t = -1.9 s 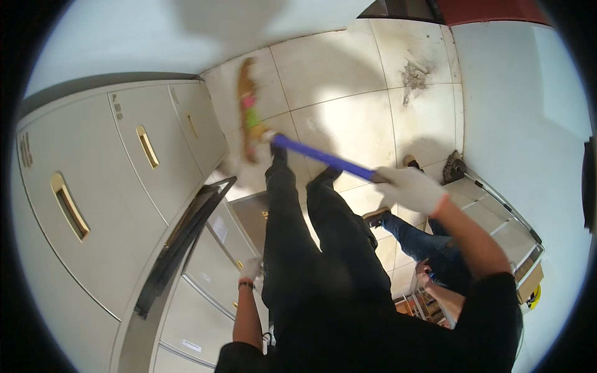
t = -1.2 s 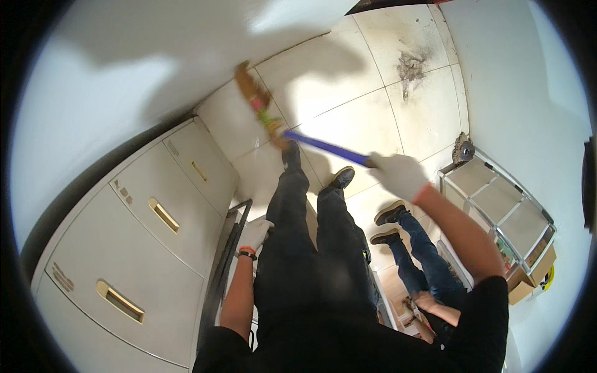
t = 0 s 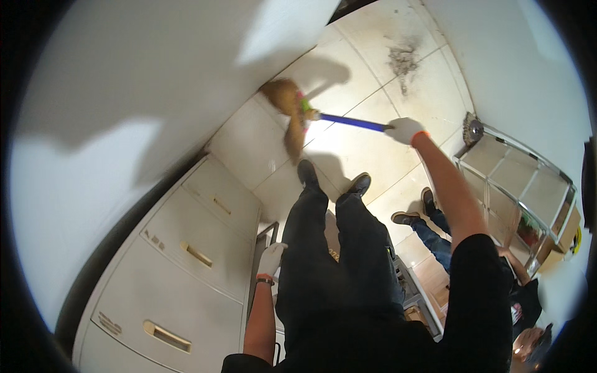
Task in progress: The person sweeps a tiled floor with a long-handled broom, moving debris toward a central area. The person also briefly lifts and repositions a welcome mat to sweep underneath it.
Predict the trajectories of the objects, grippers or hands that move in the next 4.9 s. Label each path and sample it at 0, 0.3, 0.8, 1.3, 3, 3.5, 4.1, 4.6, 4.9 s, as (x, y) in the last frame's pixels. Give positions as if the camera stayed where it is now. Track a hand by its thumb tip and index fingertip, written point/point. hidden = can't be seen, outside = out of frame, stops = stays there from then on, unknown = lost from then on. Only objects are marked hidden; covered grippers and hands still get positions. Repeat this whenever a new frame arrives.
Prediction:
straw broom with blue handle: (326, 117) (406, 93) (387, 239) (436, 120) (442, 110) (445, 107) (410, 48) (462, 144) (457, 124)
left hand: (281, 247)/(286, 248) (281, 224)/(282, 228) (346, 121)/(338, 132) (375, 31)/(365, 34) outside outside outside outside outside
right hand: (386, 132)/(390, 130) (448, 136)/(450, 138) (374, 295)/(372, 302) (439, 157)/(435, 155) (438, 123)/(438, 123) (494, 104)/(483, 129) (444, 50)/(434, 67) (475, 164)/(473, 168) (450, 140)/(454, 145)

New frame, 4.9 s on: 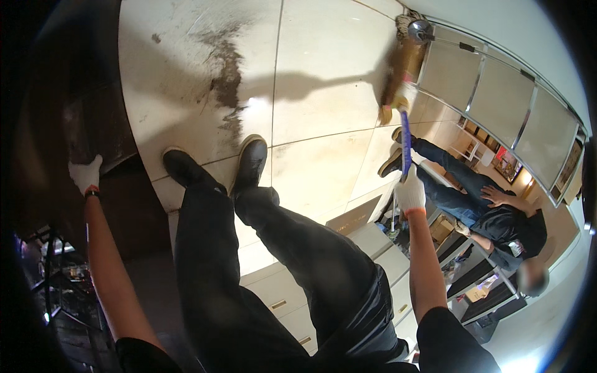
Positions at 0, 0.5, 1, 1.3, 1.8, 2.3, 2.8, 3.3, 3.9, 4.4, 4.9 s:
straw broom with blue handle: (405, 117) (427, 44) (397, 54) (384, 57) outside (243, 63) (408, 80) (218, 102) (329, 41) (286, 61) (237, 33)
grey dustpan: (98, 129) (100, 125) (89, 114) (90, 134) (89, 125) (75, 84) (88, 126) (89, 135) (85, 140) (91, 130) (82, 126)
left hand: (96, 154)/(72, 156) (107, 148)/(81, 149) (92, 130)/(64, 140) (95, 153)/(71, 166) (93, 140)/(69, 156) (81, 92)/(53, 109) (98, 145)/(70, 155) (103, 140)/(73, 151) (102, 141)/(73, 151) (97, 135)/(71, 147) (96, 137)/(69, 148)
right hand: (402, 183)/(410, 170) (408, 126)/(418, 108) (387, 157)/(398, 123) (423, 266)/(440, 208) (461, 250)/(481, 179) (366, 242)/(368, 179) (432, 208)/(435, 167) (318, 340)/(337, 253) (453, 367)/(451, 359) (364, 250)/(378, 188) (401, 340)/(423, 262)

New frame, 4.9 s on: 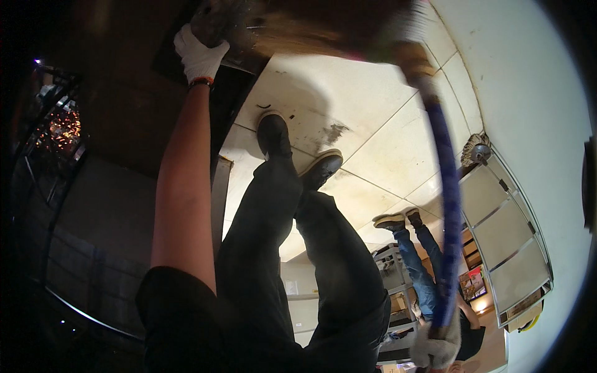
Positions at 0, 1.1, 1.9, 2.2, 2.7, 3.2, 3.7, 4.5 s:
straw broom with blue handle: (435, 114) (455, 212) (426, 220) (384, 221) (290, 189) (398, 201) (391, 209) (357, 193)
grey dustpan: (241, 22) (240, 25) (230, 60) (218, 66) (214, 66) (218, 69) (217, 60) (219, 73)
left hand: (224, 41)/(188, 23) (219, 42)/(186, 21) (216, 64)/(176, 47) (207, 78)/(171, 58) (206, 88)/(170, 72) (203, 90)/(173, 73) (198, 84)/(165, 67) (206, 84)/(169, 66)
right hand: (428, 333)/(444, 296) (438, 289)/(446, 275) (411, 324)/(421, 297) (379, 293)/(382, 274) (327, 317)/(323, 275) (385, 241)/(384, 229) (371, 238)/(388, 220) (368, 240)/(373, 210)

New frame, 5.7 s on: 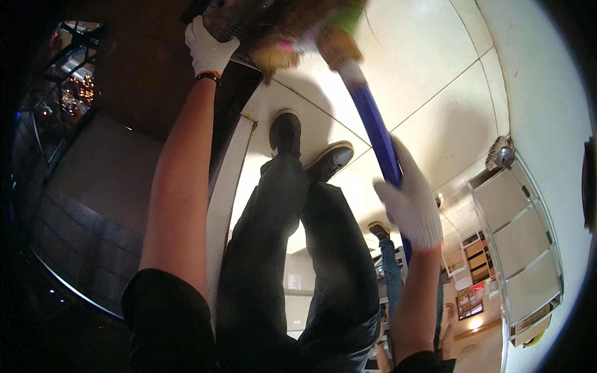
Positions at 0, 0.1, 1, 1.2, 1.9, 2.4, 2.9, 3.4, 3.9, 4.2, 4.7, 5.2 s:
straw broom with blue handle: (361, 95) (410, 154) (449, 218) (436, 219) (401, 257) (332, 211) (327, 273) (340, 268) (353, 270) (352, 294) (372, 332) (311, 231)
grey dustpan: (244, 21) (264, 28) (250, 18) (236, 20) outside (451, 151) (508, 224) (489, 248) (465, 249) (447, 236) (469, 249) (459, 246)
left hand: (235, 37)/(201, 15) (238, 35)/(203, 13) (225, 18)/(183, 7) (207, 30)/(163, 23) unknown
right hand: (385, 184)/(392, 141) (412, 236)/(424, 196) (427, 267)/(428, 256) (423, 265)/(426, 257) (371, 305)/(373, 303) (314, 252)/(315, 238) (316, 313)/(314, 308) (315, 285)/(306, 286) (317, 304)/(317, 290) (320, 326)/(324, 308) (382, 329)/(380, 319) (269, 272)/(270, 262)

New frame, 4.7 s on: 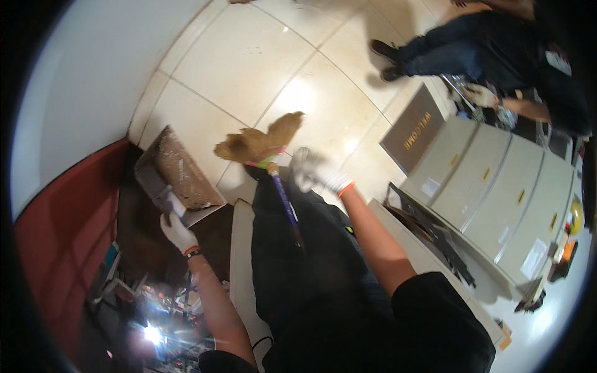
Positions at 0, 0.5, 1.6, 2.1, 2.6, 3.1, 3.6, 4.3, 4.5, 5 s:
straw broom with blue handle: (277, 182) (281, 183) (287, 183) (277, 166) (287, 86) (259, 33) (163, 170) (181, 99) (154, 217) (158, 146)
grey dustpan: (177, 177) (178, 180) (158, 203) (192, 229) (174, 232) (156, 224) (147, 257) (160, 296) (155, 300) (153, 300)
left hand: (170, 213)/(167, 209) (174, 214)/(167, 216) (177, 219)/(165, 224) (211, 250)/(199, 250) (179, 261)/(173, 252) (165, 250)/(156, 247) (152, 278)/(154, 272) (166, 303)/(164, 298) (161, 312)/(162, 306) (158, 315)/(158, 308)
right hand: (296, 166)/(292, 165) (297, 219)/(299, 214) (296, 218)/(300, 217) (288, 206)/(291, 211) (336, 154)/(337, 136) (301, 82)/(301, 65) (198, 199)/(199, 196) (214, 120)/(214, 114) (185, 228)/(184, 213) (209, 170)/(210, 144)

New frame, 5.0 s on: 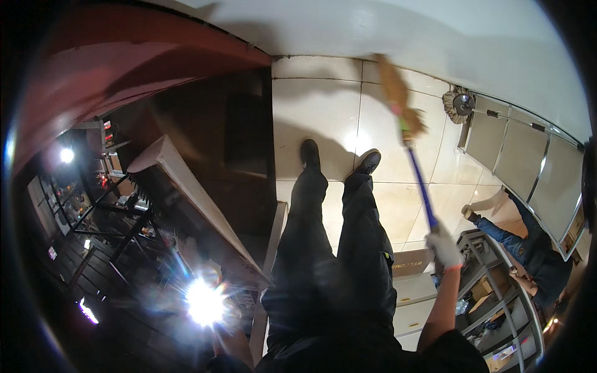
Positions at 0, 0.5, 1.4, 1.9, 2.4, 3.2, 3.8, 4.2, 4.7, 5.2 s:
straw broom with blue handle: (411, 153) (269, 136) (442, 124) (337, 118) (349, 110) (381, 163) (358, 204) (376, 228) (421, 293) (235, 294)
grey dustpan: (191, 210) (195, 201) (253, 159) (224, 161) (225, 114) (197, 168) (363, 124) (445, 194) (434, 294) (450, 310)
left hand: (186, 237)/(187, 222) (194, 236)/(192, 226) (239, 208)/(224, 194) (210, 191)/(204, 193) (219, 129)/(203, 136) (189, 191)/(184, 187) (334, 179)/(333, 153) (431, 217)/(430, 196) (411, 310)/(420, 292) (453, 321)/(452, 307)
right hand: (428, 237)/(432, 215) (320, 185)/(313, 167) (421, 165)/(425, 159) (372, 194)/(372, 165) (394, 186)/(398, 156) (411, 265)/(410, 243) (355, 243)/(352, 243) (357, 266)/(354, 264) (393, 290)/(384, 285) (207, 309)/(199, 310)

